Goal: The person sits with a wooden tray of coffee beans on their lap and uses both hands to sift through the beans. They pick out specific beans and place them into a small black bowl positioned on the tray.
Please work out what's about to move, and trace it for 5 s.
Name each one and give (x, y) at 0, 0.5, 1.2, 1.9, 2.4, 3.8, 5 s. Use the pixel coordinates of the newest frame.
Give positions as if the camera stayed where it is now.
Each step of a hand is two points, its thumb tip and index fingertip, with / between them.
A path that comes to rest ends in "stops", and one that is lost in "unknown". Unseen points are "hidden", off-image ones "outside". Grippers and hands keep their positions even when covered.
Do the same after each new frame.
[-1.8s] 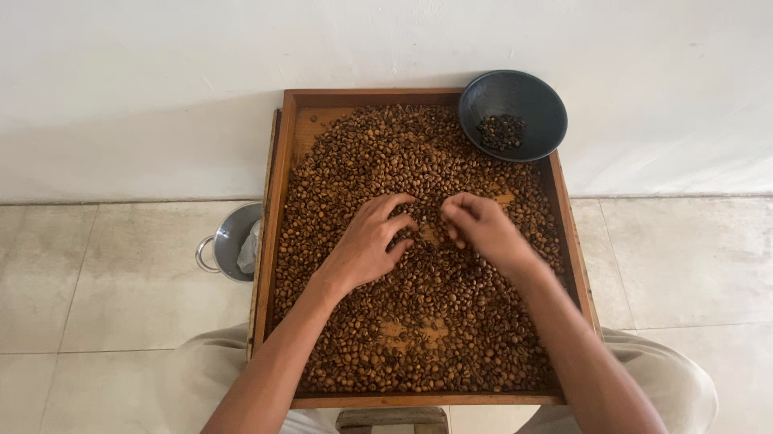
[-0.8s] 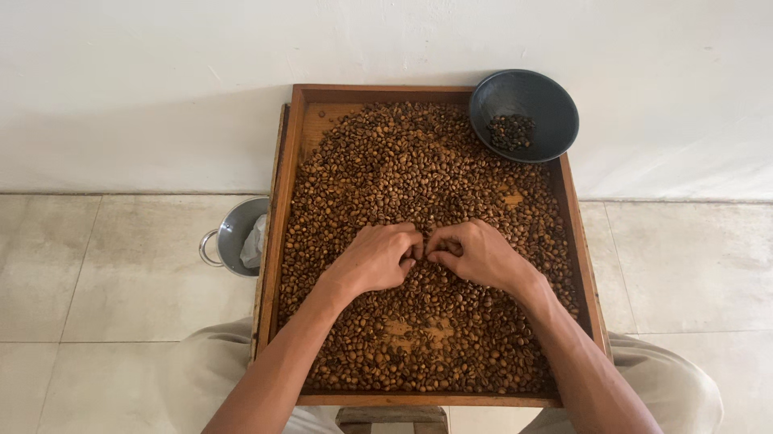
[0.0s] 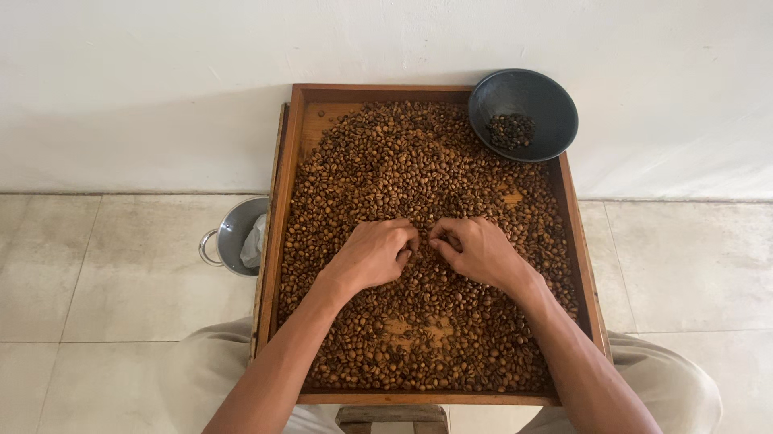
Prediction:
left hand: (406, 251)/(417, 240) (429, 229)/(434, 224) (500, 314)/(510, 255) (435, 227)/(435, 191) (403, 192)/(387, 155) (411, 201)/(414, 179) (397, 187)/(389, 160)
right hand: (437, 242)/(431, 242) (447, 209)/(430, 232) (572, 101)/(539, 104) (442, 211)/(469, 174) (376, 274)/(388, 211) (410, 285)/(394, 254) (423, 226)/(439, 177)

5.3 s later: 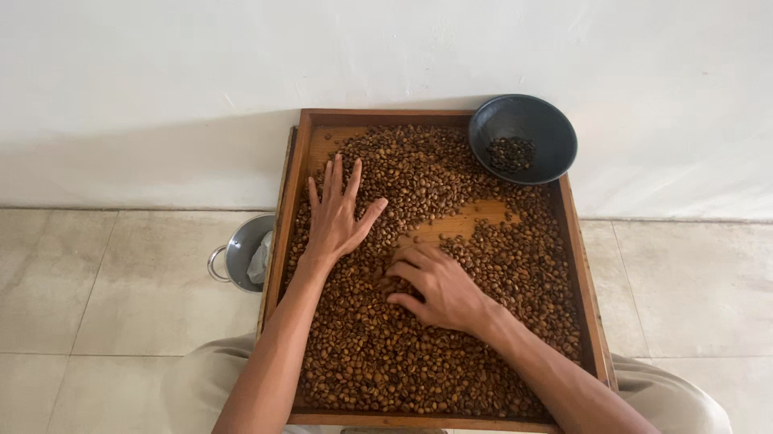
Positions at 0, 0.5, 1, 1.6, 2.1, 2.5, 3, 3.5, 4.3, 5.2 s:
left hand: (389, 202)/(360, 159) (448, 260)/(433, 204) (504, 379)/(528, 308) (440, 271)/(449, 223) (374, 235)/(377, 233) (376, 241)/(378, 235) (381, 236)/(377, 232) (409, 231)/(414, 232) (419, 247)/(423, 232) (387, 255)/(395, 251)
right hand: (384, 300)/(389, 273) (459, 228)/(456, 222) (475, 215)/(464, 210) (467, 216)/(463, 207) (465, 217)/(459, 208) (463, 219)/(459, 209) (463, 221)/(459, 208) (455, 231)/(438, 221) (448, 229)/(447, 221) (472, 226)/(470, 219)

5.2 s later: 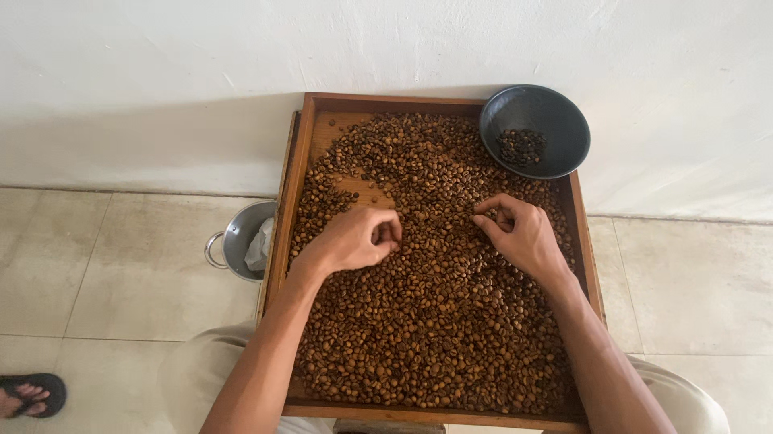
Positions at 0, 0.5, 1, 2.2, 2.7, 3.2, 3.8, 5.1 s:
left hand: (392, 246)/(400, 243) (366, 234)/(371, 232) (352, 223)/(356, 216) (354, 211)/(361, 224) (365, 229)/(362, 236) (359, 197)/(362, 197) (424, 244)/(423, 247) (434, 259)/(432, 253)
right hand: (479, 220)/(478, 213) (497, 198)/(486, 200) (487, 204)/(480, 210) (481, 203)/(469, 207) (461, 240)/(459, 232) (493, 204)/(486, 204) (444, 244)/(441, 241) (487, 235)/(484, 229)

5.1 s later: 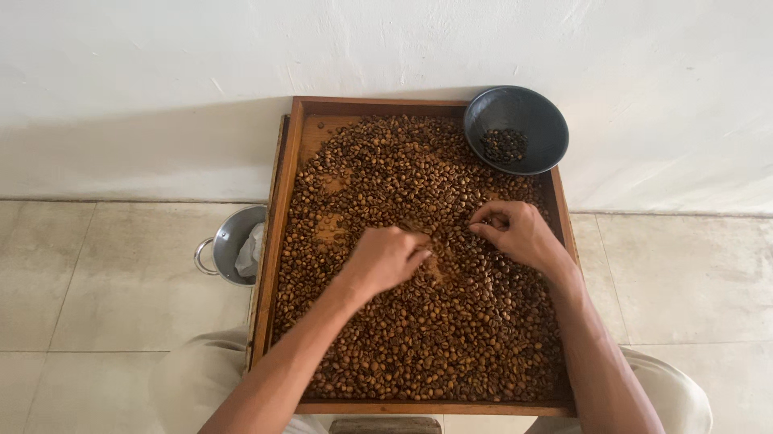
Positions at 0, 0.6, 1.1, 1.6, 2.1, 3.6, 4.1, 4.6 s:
left hand: (424, 255)/(422, 249) (411, 241)/(418, 227) (414, 241)/(421, 235) (415, 243)/(421, 236) (416, 242)/(421, 238) (417, 243)/(424, 232) (405, 236)/(410, 224) (389, 222)/(395, 208)
right hand: (474, 229)/(471, 224) (464, 239)/(459, 239) (460, 240)/(455, 236) (454, 229)/(450, 230) (457, 244)/(454, 239) (480, 220)/(469, 214) (444, 244)/(434, 236) (476, 225)/(474, 219)

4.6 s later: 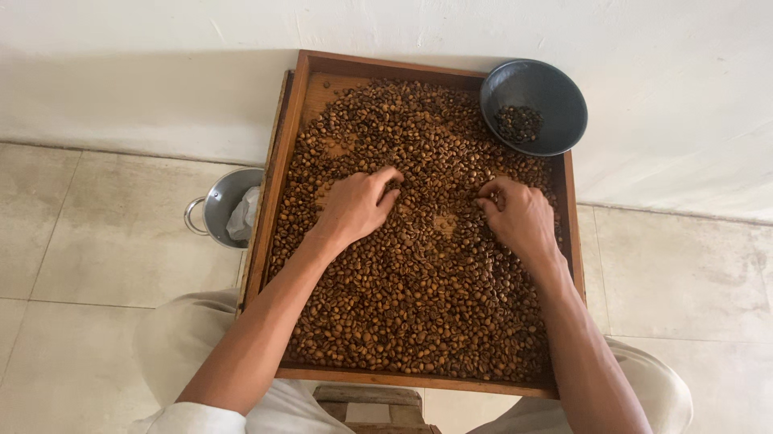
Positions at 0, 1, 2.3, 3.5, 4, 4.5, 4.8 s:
left hand: (394, 193)/(402, 180) (412, 207)/(422, 200) (409, 201)/(410, 201) (403, 205)/(412, 199) (398, 202)/(403, 201) (396, 184)/(408, 162) (427, 202)/(463, 181)
right hand: (483, 205)/(481, 198) (438, 216)/(434, 205) (436, 228)/(425, 220) (426, 205)/(417, 199) (425, 205)/(420, 204) (493, 176)/(474, 174) (474, 181)/(425, 188)

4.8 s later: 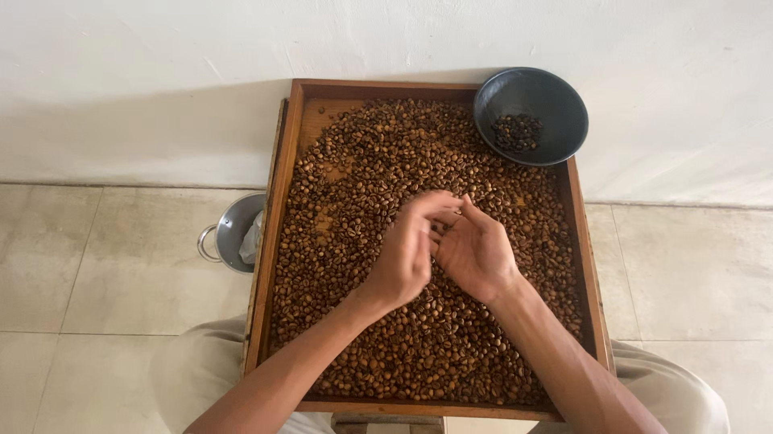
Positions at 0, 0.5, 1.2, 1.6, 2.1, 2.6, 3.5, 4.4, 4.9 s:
left hand: (419, 223)/(454, 200) (410, 216)/(428, 163) (461, 261)/(474, 222) (391, 179)/(379, 145) (412, 207)/(402, 168) (402, 207)/(401, 171) stops
right hand: (468, 196)/(419, 207) (544, 145)/(488, 142) (470, 206)/(466, 188) (381, 222)/(406, 167) (461, 221)/(466, 207) (458, 203)/(460, 188) (417, 250)/(415, 255) (467, 213)/(467, 214) (463, 260)/(453, 249)

